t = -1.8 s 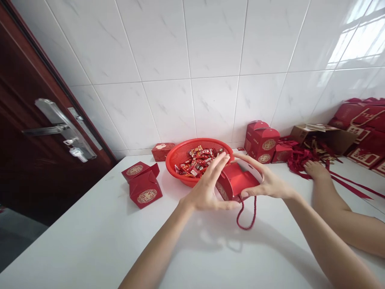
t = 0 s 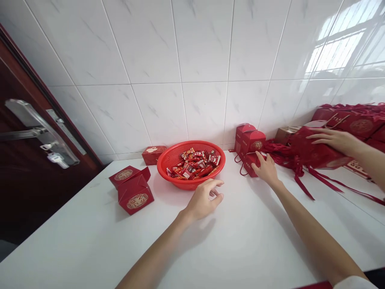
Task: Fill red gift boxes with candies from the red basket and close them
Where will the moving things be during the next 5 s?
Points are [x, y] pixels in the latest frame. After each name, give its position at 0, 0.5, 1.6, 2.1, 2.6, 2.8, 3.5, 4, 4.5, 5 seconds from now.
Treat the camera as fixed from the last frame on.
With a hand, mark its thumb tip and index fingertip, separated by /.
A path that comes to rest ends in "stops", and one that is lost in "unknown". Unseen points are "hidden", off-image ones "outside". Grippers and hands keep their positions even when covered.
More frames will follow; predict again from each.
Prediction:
red gift box: [135, 194] [135, 194] [140, 195] [202, 210] [203, 210] [205, 211] [207, 213] [208, 211] [213, 216] [214, 215]
left hand: [222, 195]/[225, 185] [183, 174]/[183, 169] [135, 192]/[130, 184] [187, 191]/[195, 198] [199, 198]/[194, 187] [194, 196]/[194, 184] [197, 200]/[202, 197] [208, 224]/[203, 192] [211, 232]/[201, 189] [216, 230]/[199, 191]
right hand: [253, 162]/[256, 152] [254, 160]/[259, 151] [218, 201]/[213, 192] [217, 216]/[211, 189] [213, 202]/[213, 192] [217, 203]/[211, 203] [216, 203]/[205, 210] [211, 210]/[205, 198] [211, 215]/[217, 187] [208, 211]/[211, 187]

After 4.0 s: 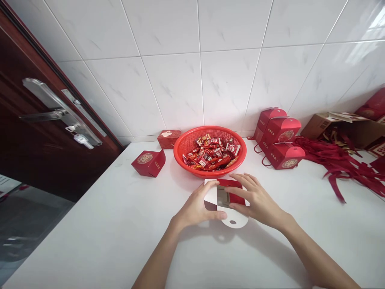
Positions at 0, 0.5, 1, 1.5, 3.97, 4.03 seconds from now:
red gift box: [226, 202] [231, 207] [232, 206] [232, 208] [216, 201] [216, 201]
left hand: [228, 217]/[221, 183] [230, 225]/[219, 179] [235, 223]/[216, 181] [230, 228]/[210, 182] [212, 171]/[216, 163] [212, 167]/[215, 159]
right hand: [230, 202]/[224, 190] [229, 208]/[235, 178] [227, 203]/[229, 178] [250, 198]/[235, 184] [226, 134]/[226, 136] [226, 134]/[226, 137]

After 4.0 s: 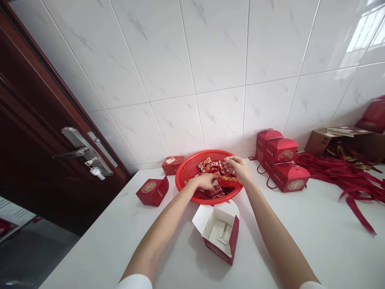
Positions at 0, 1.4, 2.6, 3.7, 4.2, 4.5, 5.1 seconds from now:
bunch of white and red candy packets: hidden [215, 164] [230, 164] [223, 164] [232, 162] stops
left hand: [215, 193]/[218, 184] [213, 171]/[215, 167] [208, 193]/[208, 191] [221, 171]/[216, 165] [211, 172]/[214, 170] unknown
right hand: [225, 159]/[225, 161] [218, 165]/[224, 166] [226, 159]/[229, 159] [216, 169]/[218, 166] [225, 158]/[227, 158] [224, 159]/[226, 158] [224, 158]/[223, 158]

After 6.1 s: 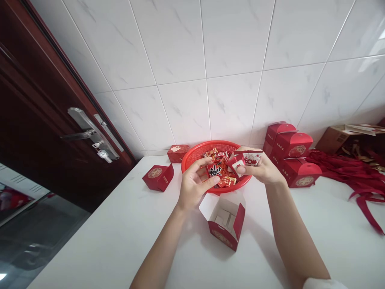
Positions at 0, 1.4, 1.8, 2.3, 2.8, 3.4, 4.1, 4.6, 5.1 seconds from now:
red gift box: [225, 221] [225, 221] [225, 221] [225, 222] [230, 227] [229, 226] [232, 224] [246, 212] [305, 195]
bunch of white and red candy packets: [245, 161] [224, 178] [220, 198] [226, 226] [226, 226] hidden hidden hidden hidden
red candy packet with black label: [215, 170] [224, 216] [224, 216] hidden hidden hidden hidden hidden hidden
left hand: [219, 178]/[212, 161] [211, 226]/[210, 206] [211, 225]/[210, 211] [210, 225]/[210, 205] [214, 232]/[212, 220] [222, 229]/[219, 215] [226, 224]/[226, 201] [248, 217]/[239, 209] [241, 200]/[240, 191]
right hand: [237, 171]/[233, 163] [219, 173]/[226, 178] [220, 191]/[218, 190] [229, 199]/[223, 201] [247, 209]/[248, 198] [240, 216]/[240, 201] [242, 223]/[241, 220] [238, 233]/[241, 207] [302, 194]/[306, 185]

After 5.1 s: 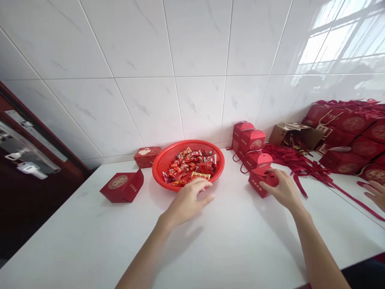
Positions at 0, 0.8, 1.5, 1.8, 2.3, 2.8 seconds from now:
red gift box: [263, 181] [267, 175] [273, 177] stops
red gift box: [122, 186] [122, 186] [121, 190] [126, 188] [211, 206] [205, 214]
left hand: [215, 194]/[214, 186] [196, 180]/[197, 180] [143, 174]/[139, 167] [131, 186]/[109, 175] [199, 230]/[196, 171] [211, 210]/[214, 201]
right hand: [261, 180]/[264, 172] [264, 172]/[269, 166] [240, 181]/[240, 176] [232, 190]/[230, 186] [229, 193]/[216, 188] [221, 203]/[219, 193]

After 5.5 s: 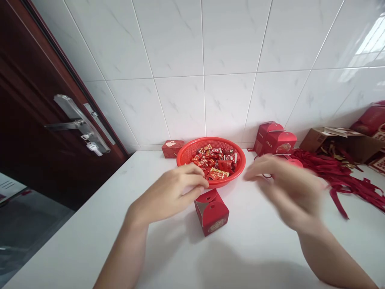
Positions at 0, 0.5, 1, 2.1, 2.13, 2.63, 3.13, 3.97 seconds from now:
red gift box: [211, 212] [203, 219] [202, 218] [211, 220] [212, 220] [213, 223] [214, 211] [212, 209]
left hand: [204, 187]/[210, 194] [196, 210]/[197, 206] [193, 222]/[199, 209] [203, 194]/[209, 202] [204, 196]/[210, 200] [192, 236]/[202, 201] [198, 219]/[199, 195] [219, 179]/[228, 177]
right hand: [243, 181]/[235, 179] [214, 223]/[214, 208] [214, 220]/[212, 216] [208, 232]/[217, 230] [209, 233]/[218, 227] [222, 234]/[231, 210] [223, 207]/[225, 190] [222, 148]/[221, 150]

